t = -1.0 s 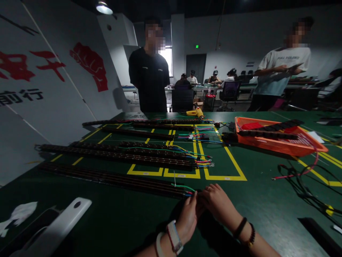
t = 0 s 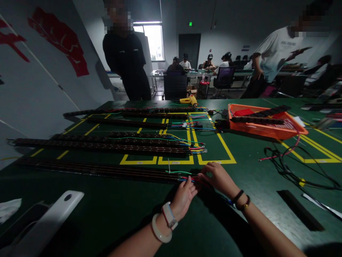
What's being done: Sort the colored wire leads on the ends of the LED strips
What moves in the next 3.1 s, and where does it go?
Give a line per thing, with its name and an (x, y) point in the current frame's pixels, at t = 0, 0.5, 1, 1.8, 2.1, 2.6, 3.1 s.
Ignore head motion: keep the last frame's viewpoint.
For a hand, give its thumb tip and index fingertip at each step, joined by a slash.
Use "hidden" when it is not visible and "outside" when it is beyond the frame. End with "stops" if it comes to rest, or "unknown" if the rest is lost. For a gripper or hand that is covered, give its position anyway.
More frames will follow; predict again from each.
bunch of colored wire leads: (192, 178) (195, 181) (197, 182) (198, 182) (192, 181) (186, 179) (191, 182)
left hand: (191, 177)/(195, 178) (191, 177)/(197, 183) (191, 177)/(198, 183) (201, 183)/(206, 193) (200, 183)/(206, 194) (192, 178)/(197, 181) (193, 177)/(194, 181)
right hand: (198, 176)/(201, 176) (197, 175)/(204, 180) (204, 190)/(212, 197) (200, 177)/(203, 174) (193, 181)/(195, 181) (196, 181)/(196, 183) (198, 188)/(197, 185)

